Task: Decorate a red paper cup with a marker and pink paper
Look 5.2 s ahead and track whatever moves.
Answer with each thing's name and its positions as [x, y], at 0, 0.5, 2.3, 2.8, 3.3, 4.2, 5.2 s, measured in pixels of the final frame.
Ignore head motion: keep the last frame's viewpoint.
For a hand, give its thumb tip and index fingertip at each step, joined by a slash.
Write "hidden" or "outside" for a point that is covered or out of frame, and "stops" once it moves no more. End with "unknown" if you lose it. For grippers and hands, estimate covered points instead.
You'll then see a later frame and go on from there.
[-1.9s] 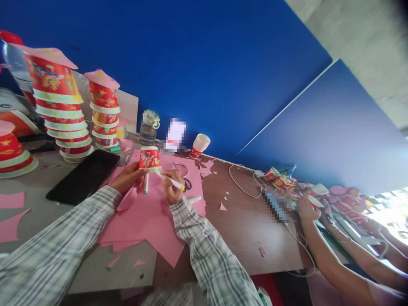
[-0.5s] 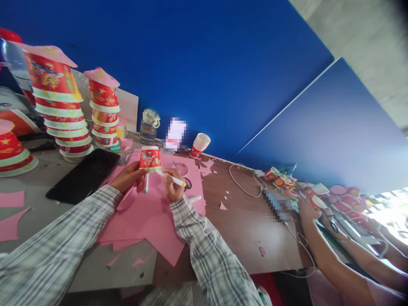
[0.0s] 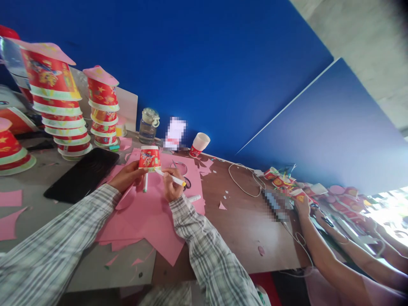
white marker with yellow end: [173, 178] [172, 178] [176, 173] [170, 171] [171, 171] stops

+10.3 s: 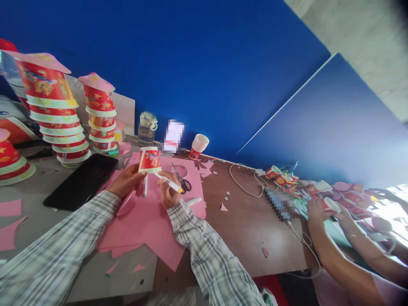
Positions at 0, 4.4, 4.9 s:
right hand: [163, 178]/[158, 173] [168, 174]/[168, 165] [162, 177]/[162, 167]

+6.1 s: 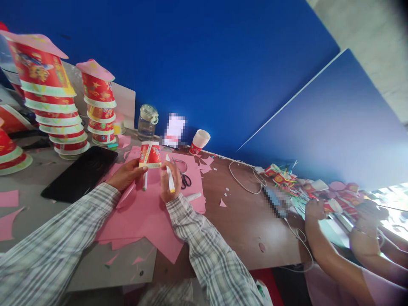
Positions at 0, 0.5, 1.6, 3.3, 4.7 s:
right hand: [165, 172]/[164, 163] [164, 171]/[163, 165] [161, 174]/[159, 170] [162, 173]/[159, 166] [161, 174]/[158, 169]

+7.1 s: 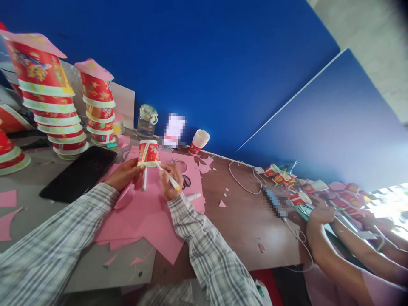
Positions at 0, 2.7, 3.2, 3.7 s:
red patterned paper cup: [149, 153] [141, 148] stops
white marker with yellow end: [170, 178] [157, 176] stops
left hand: [146, 166]/[145, 167] [137, 160]/[140, 163] unknown
right hand: [163, 170]/[160, 168] [153, 179]/[153, 171] [151, 179]/[153, 169] [148, 180]/[153, 169]

